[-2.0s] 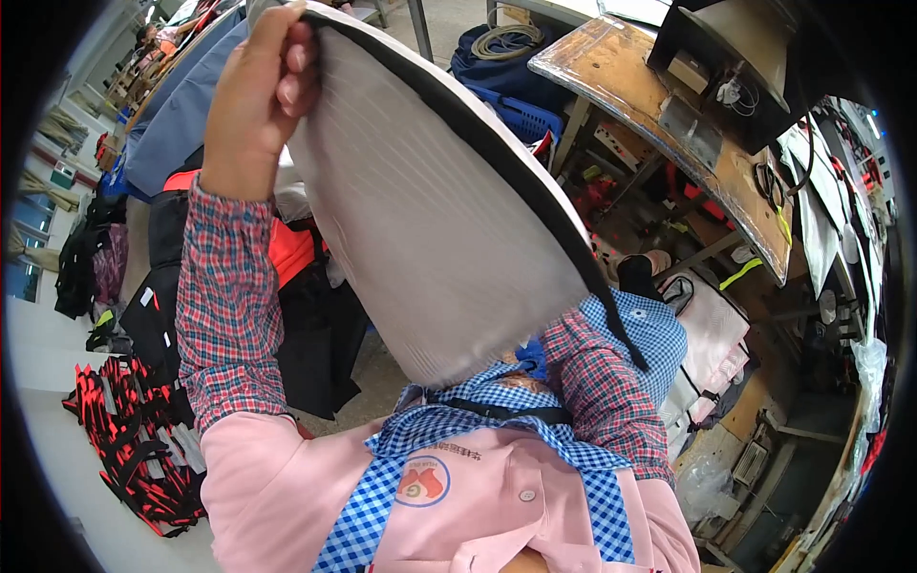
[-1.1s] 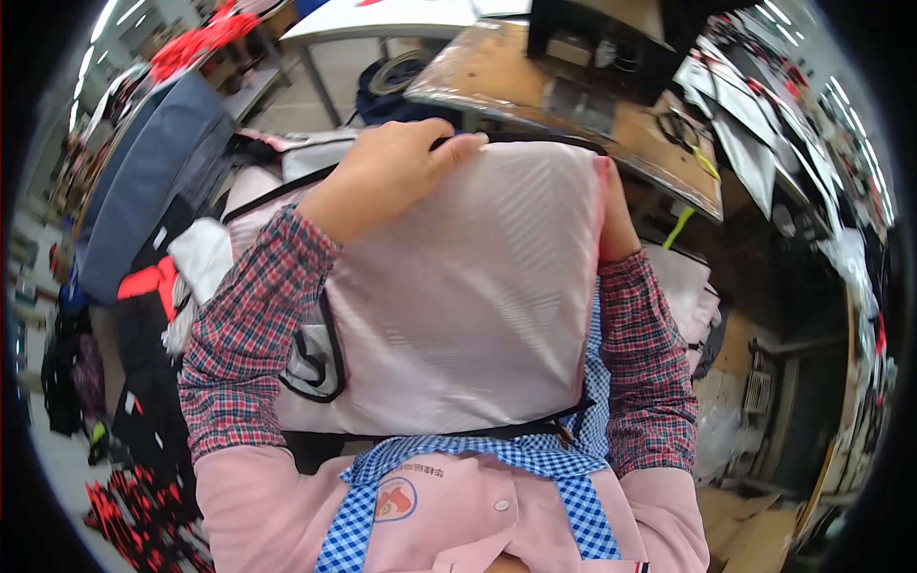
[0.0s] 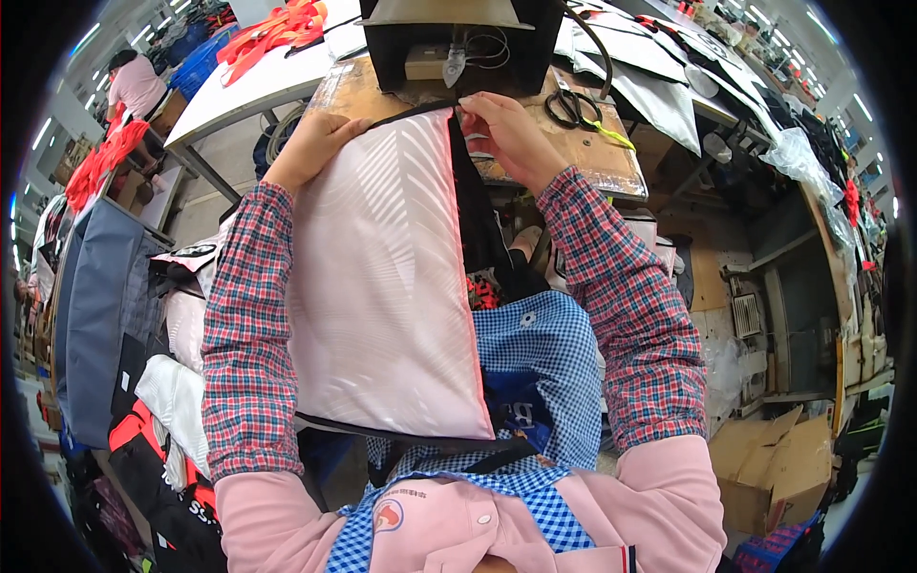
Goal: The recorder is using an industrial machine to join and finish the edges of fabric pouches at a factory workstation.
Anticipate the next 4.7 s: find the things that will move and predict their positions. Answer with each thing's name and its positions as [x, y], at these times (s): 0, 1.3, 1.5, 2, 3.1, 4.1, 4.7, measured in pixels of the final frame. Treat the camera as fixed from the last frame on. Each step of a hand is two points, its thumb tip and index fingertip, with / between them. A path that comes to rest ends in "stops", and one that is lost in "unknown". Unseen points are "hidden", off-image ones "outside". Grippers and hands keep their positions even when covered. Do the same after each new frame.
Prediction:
pink and grey fabric pouch with black trim: [384, 279] [385, 263] [384, 259] [340, 288] [323, 338] [383, 245] [390, 225]
left hand: [368, 122]/[356, 137] [366, 104]/[357, 120] [366, 104]/[358, 119] [316, 125]/[315, 145] [170, 257]/[167, 224] [388, 124]/[367, 140] [398, 98]/[374, 119]
right hand: [464, 100]/[462, 114] [463, 88]/[459, 93] [462, 88]/[461, 93] [505, 160]/[491, 124] [370, 323]/[379, 301] [460, 115]/[457, 125] [464, 90]/[456, 99]

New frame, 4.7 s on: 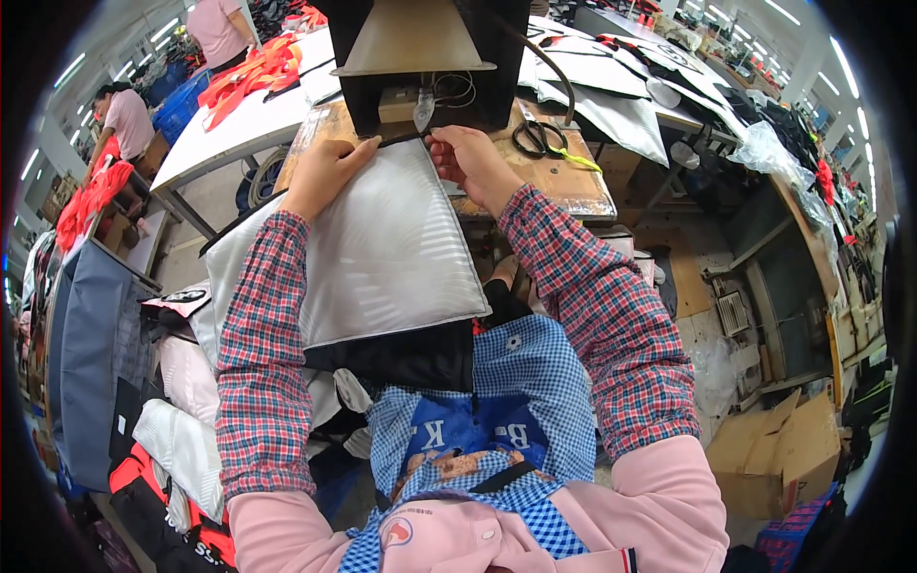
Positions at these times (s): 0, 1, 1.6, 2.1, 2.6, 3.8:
pink and grey fabric pouch with black trim: [375, 265] [382, 261] [342, 316] [469, 405] [580, 384] [510, 361]
left hand: [375, 144]/[354, 164] [364, 138]/[344, 156] [292, 194]/[275, 222] [440, 356]/[408, 327] [669, 485]/[645, 478] [389, 217]/[390, 211]
right hand: [436, 132]/[429, 141] [463, 107]/[458, 114] [466, 322]/[487, 302] [518, 305]/[501, 265] [644, 338]/[639, 334] [481, 231]/[491, 238]

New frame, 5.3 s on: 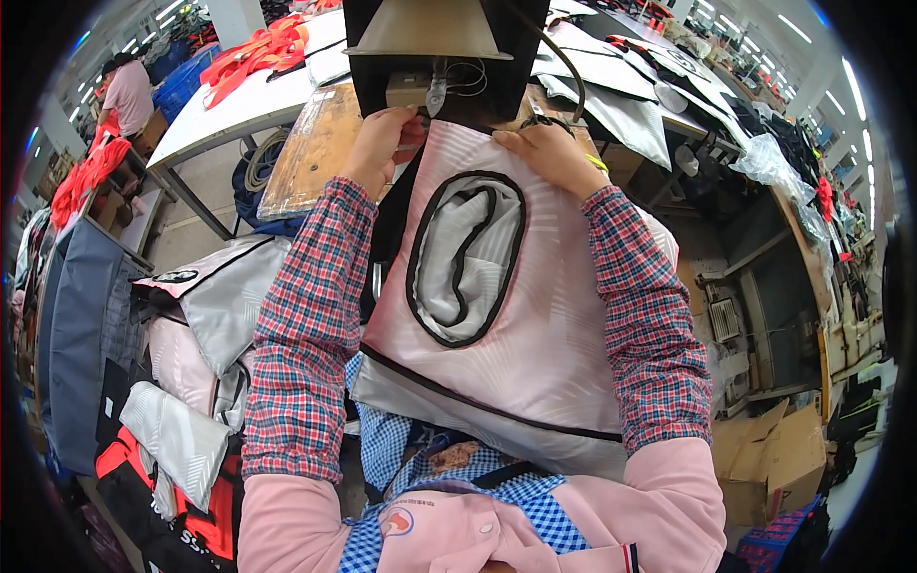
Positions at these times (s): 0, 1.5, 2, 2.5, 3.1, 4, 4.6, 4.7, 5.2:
pink and grey fabric pouch with black trim: [494, 294] [549, 384] [540, 359] [526, 283] [497, 241] [494, 212] [542, 246] [576, 269] [739, 345]
left hand: [412, 108]/[417, 116] [469, 322]/[477, 320] [488, 243]/[513, 264] [437, 135]/[451, 143] [427, 113]/[424, 125] [422, 96]/[423, 98] [353, 107]/[357, 117] [318, 161]/[328, 166] [340, 296]/[333, 307]
right hand: [501, 139]/[504, 138] [526, 271]/[523, 258] [600, 278]/[610, 284] [537, 184]/[545, 187] [506, 130]/[506, 135] [496, 107]/[496, 111] [562, 151]/[561, 152] [611, 181]/[608, 188] [844, 293]/[836, 310]

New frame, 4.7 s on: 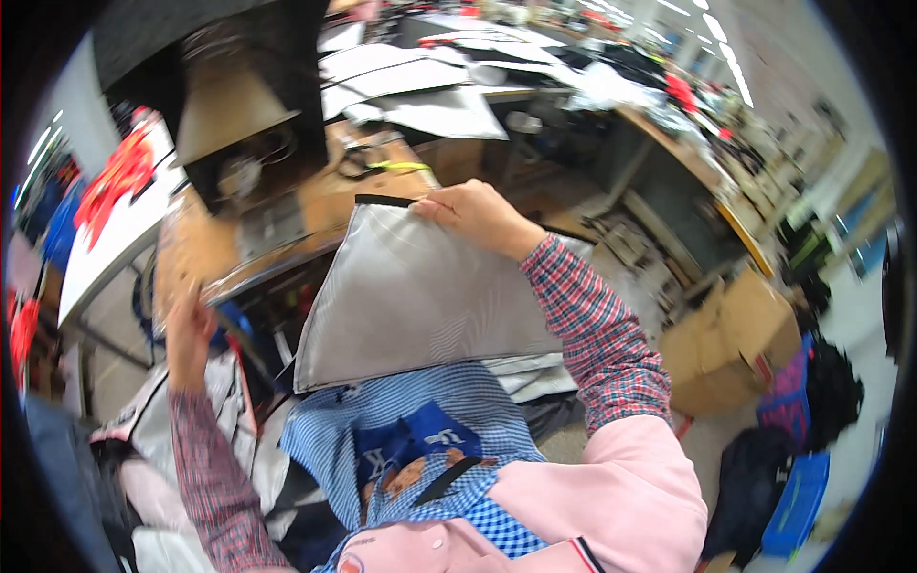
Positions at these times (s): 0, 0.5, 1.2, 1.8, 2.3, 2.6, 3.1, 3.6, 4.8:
pink and grey fabric pouch with black trim: [430, 294] [622, 289] [473, 289] stops
pink and grey fabric pouch with black trim: [165, 553] [165, 553] [165, 553] [165, 553] hidden hidden outside [266, 493] [257, 380]
left hand: [187, 290]/[197, 291] [257, 392]/[257, 404] [278, 462]/[280, 476] [239, 560]/[203, 555] [199, 547]/[194, 543] outside unknown
right hand: [424, 208]/[428, 211] [722, 194]/[720, 210] [522, 309]/[527, 308] [492, 311]/[503, 314] [468, 306]/[478, 309] [369, 341]/[370, 336] [227, 377]/[215, 360] [287, 424]/[278, 399] [277, 226]/[280, 229]

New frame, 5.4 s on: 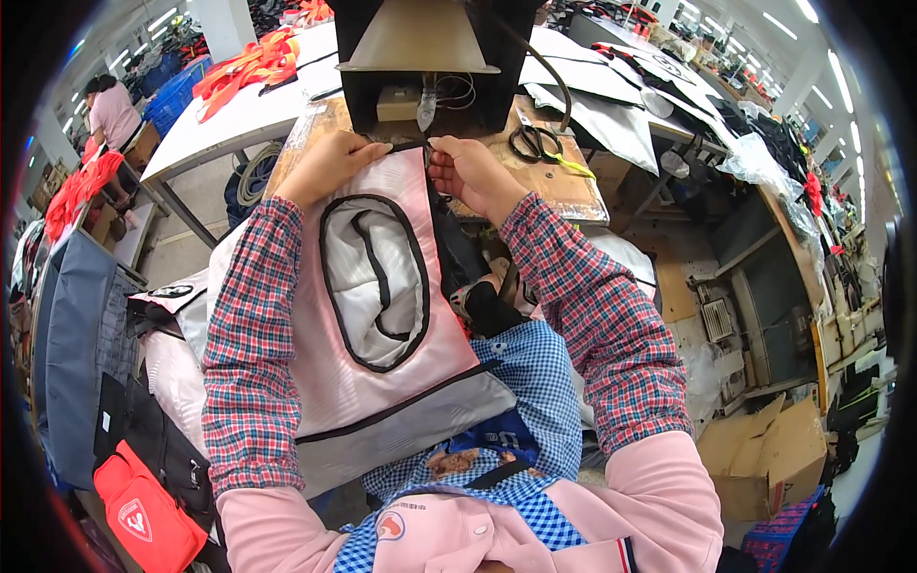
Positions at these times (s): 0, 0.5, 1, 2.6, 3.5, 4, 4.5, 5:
pink and grey fabric pouch with black trim: [380, 308] [377, 311] [381, 318] [255, 400] [403, 287] [411, 256] [414, 250] [411, 247]
left hand: [383, 151]/[368, 161] [384, 141]/[368, 154] [382, 140]/[362, 156] [113, 264]/[105, 249] [393, 181]/[376, 192] [393, 146]/[381, 158] [391, 138]/[378, 155] [378, 133]/[360, 154]
right hand: [432, 139]/[435, 155] [433, 133]/[431, 142] [435, 130]/[432, 138] [288, 357]/[310, 317] [430, 161]/[433, 175] [436, 133]/[436, 147] [436, 125]/[431, 138] [474, 101]/[470, 115]

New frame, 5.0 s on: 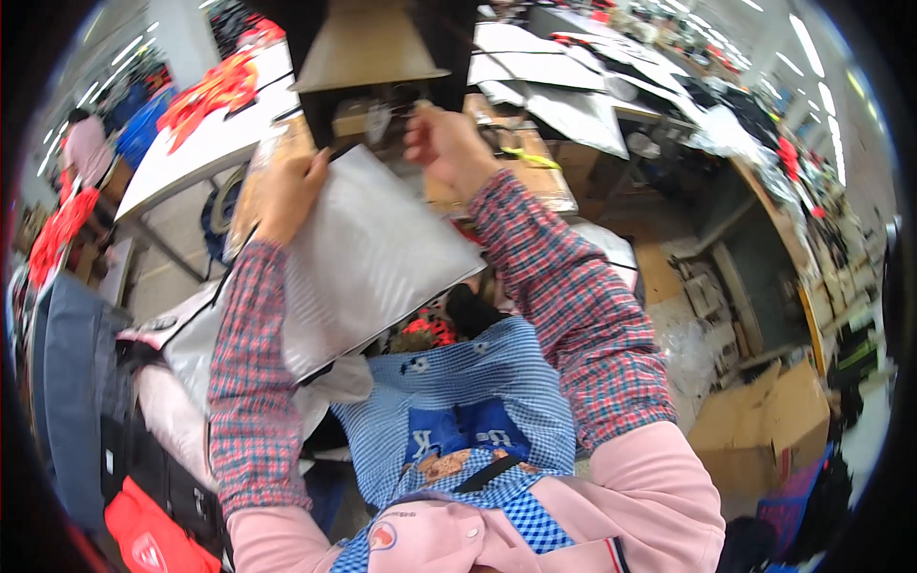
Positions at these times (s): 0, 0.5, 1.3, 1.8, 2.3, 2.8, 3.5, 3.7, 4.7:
pink and grey fabric pouch with black trim: [365, 265] [419, 361] [597, 464] [532, 416] [479, 402] [455, 429] [472, 371] [466, 354] [452, 306]
left hand: [327, 156]/[313, 178] [306, 229]/[298, 253] [680, 452]/[661, 448] [630, 498]/[612, 496] [581, 507]/[598, 501] [333, 253]/[342, 252] [372, 187]/[386, 199] [361, 176]/[374, 189] [355, 136]/[368, 143]
right hand: [417, 111]/[414, 126] [510, 310]/[487, 269] [682, 341]/[661, 351] [532, 340]/[540, 327] [464, 306]/[480, 312] [400, 299]/[410, 300] [436, 208]/[446, 215] [430, 197]/[435, 200] [413, 147]/[429, 155]

